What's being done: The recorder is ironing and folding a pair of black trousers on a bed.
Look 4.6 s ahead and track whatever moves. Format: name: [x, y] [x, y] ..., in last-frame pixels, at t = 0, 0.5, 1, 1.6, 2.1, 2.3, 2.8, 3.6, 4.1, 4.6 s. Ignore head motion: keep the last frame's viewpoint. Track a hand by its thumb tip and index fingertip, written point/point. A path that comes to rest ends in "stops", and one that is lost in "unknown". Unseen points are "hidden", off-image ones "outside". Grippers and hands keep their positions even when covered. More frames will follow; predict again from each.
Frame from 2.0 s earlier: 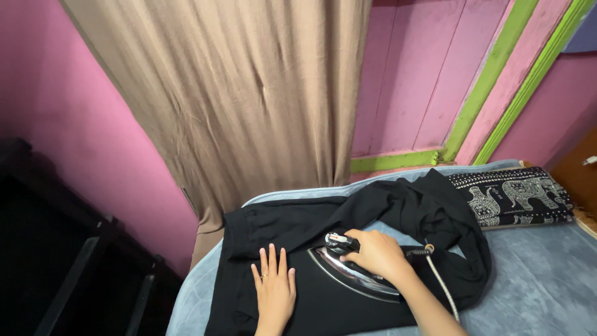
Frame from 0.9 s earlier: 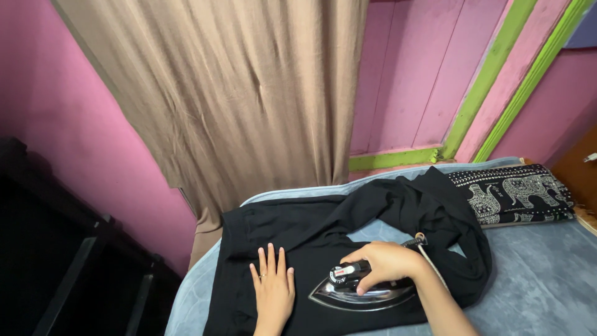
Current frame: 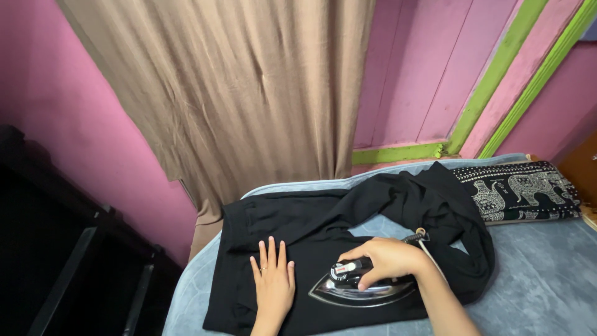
black and chrome clothes iron: [364, 282] [355, 263] [360, 283] [360, 286] [360, 269] [360, 267] [363, 272] [364, 273] [362, 269] [361, 266]
left hand: [291, 263]/[281, 243] [291, 263]/[281, 243] [291, 265]/[281, 245] [291, 266]/[281, 246] [285, 267]/[287, 266] [285, 266]/[287, 264] stops
right hand: [366, 291]/[340, 262] [344, 259]/[342, 233] [358, 289]/[341, 259] [363, 294]/[339, 267] [350, 268]/[344, 242] [348, 264]/[346, 235] [351, 270]/[342, 244] [353, 270]/[342, 244] [352, 266]/[343, 239] [350, 261]/[342, 236]

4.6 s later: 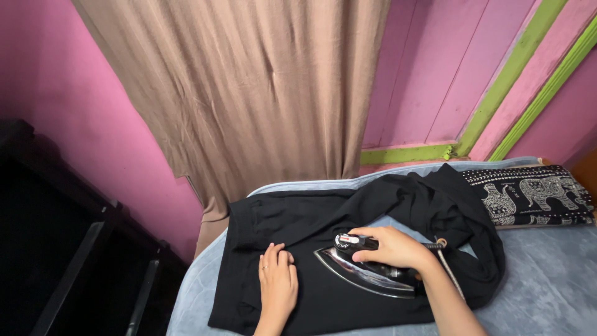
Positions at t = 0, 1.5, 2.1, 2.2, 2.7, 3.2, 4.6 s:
black and chrome clothes iron: [367, 266] [372, 281] [370, 274] [373, 283] [366, 265] [371, 288] [317, 267]
left hand: [290, 264]/[289, 259] [294, 260]/[289, 263] [294, 261]/[291, 258] [294, 261]/[291, 258] [294, 261]/[292, 258] [294, 260]/[291, 257] [235, 248]/[226, 253]
right hand: [355, 261]/[348, 235] [367, 285]/[347, 261] [360, 273]/[349, 248] [369, 286]/[350, 261] [354, 259]/[350, 234] [370, 293]/[347, 267] [304, 259]/[303, 234]

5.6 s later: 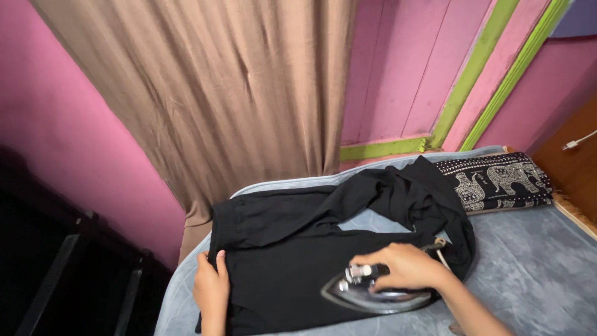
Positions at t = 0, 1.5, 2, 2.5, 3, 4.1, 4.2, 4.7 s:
black and chrome clothes iron: [376, 289] [371, 288] [372, 296] [367, 274] [363, 272] [363, 298] [362, 287] [352, 288]
right hand: [375, 292]/[350, 262] [365, 290]/[348, 255] [368, 302]/[347, 269] [353, 264]/[353, 238] [349, 258]/[353, 233] [356, 303]/[340, 269] [350, 285]/[343, 254] [339, 284]/[332, 253]

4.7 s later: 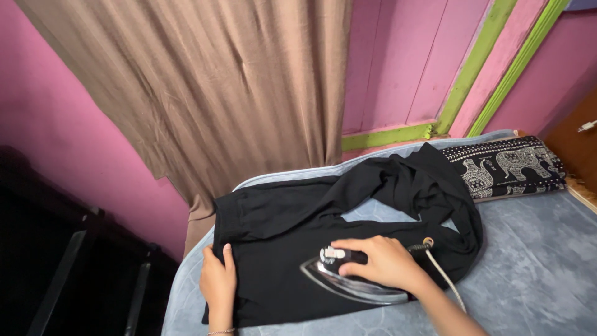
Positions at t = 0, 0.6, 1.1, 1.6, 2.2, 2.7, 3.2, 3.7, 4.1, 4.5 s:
black and chrome clothes iron: [354, 277] [380, 242] [550, 213] [511, 198] [518, 206] [516, 215] [509, 226] stops
black trousers: [324, 231] [324, 231] [324, 231] [324, 231] [324, 231] [324, 231] [324, 231] [326, 245] [333, 266] [337, 272]
left hand: [226, 245]/[215, 248] [227, 244]/[213, 246] [224, 245]/[212, 246] [224, 244]/[211, 246] [224, 245]/[211, 247] [224, 244]/[210, 245] [226, 244]/[211, 245] [237, 263]/[215, 265] [249, 268]/[222, 266] [241, 304]/[237, 293]
right hand: [341, 274]/[334, 243] [389, 234]/[400, 211] [535, 230]/[585, 247] [494, 206]/[533, 217] [509, 221]/[542, 218] [501, 224]/[514, 235] [378, 225]/[380, 221] [357, 248]/[352, 237] [381, 227]/[357, 205] [395, 237]/[384, 231]

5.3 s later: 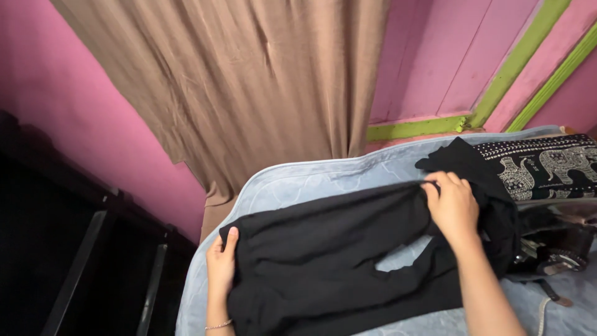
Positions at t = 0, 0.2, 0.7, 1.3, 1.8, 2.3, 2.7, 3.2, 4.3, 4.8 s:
black trousers: [351, 259] [352, 256] [350, 253] [349, 252] [354, 243] [352, 240] [357, 237] [358, 245] [357, 256] [352, 250]
left hand: [233, 230]/[242, 232] [237, 232]/[247, 232] [234, 233]/[239, 229] [290, 262]/[286, 243] [383, 267]/[383, 265] [372, 258]/[363, 254] [371, 268]/[375, 260] [377, 280]/[377, 277] [276, 220]/[263, 208] [270, 216]/[259, 202]
right hand: [422, 189]/[426, 185] [415, 183]/[413, 173] [416, 188]/[417, 175] [406, 206]/[401, 184] [398, 197]/[396, 185] [414, 195]/[404, 184] [446, 181]/[435, 177] [434, 188]/[426, 183] [416, 195]/[422, 184] [415, 188]/[419, 171]

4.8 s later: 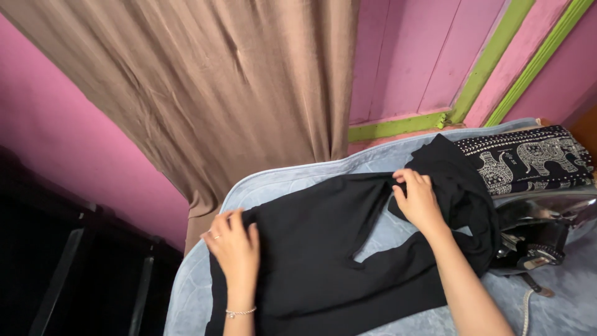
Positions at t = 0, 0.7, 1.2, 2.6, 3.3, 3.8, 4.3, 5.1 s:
black trousers: [338, 252] [340, 237] stops
left hand: [252, 225]/[240, 211] [367, 267]/[351, 272] [368, 269]/[359, 271] [372, 276]/[362, 278] [361, 264]/[357, 264] [364, 269]/[357, 257] [361, 268]/[356, 265] [361, 267]/[357, 264]
right hand: [397, 186]/[400, 169] [445, 163]/[452, 154] [388, 192]/[394, 176] [419, 171]/[418, 158] [402, 200]/[387, 182] [414, 194]/[412, 176] [415, 196]/[424, 198] [474, 179]/[480, 169]

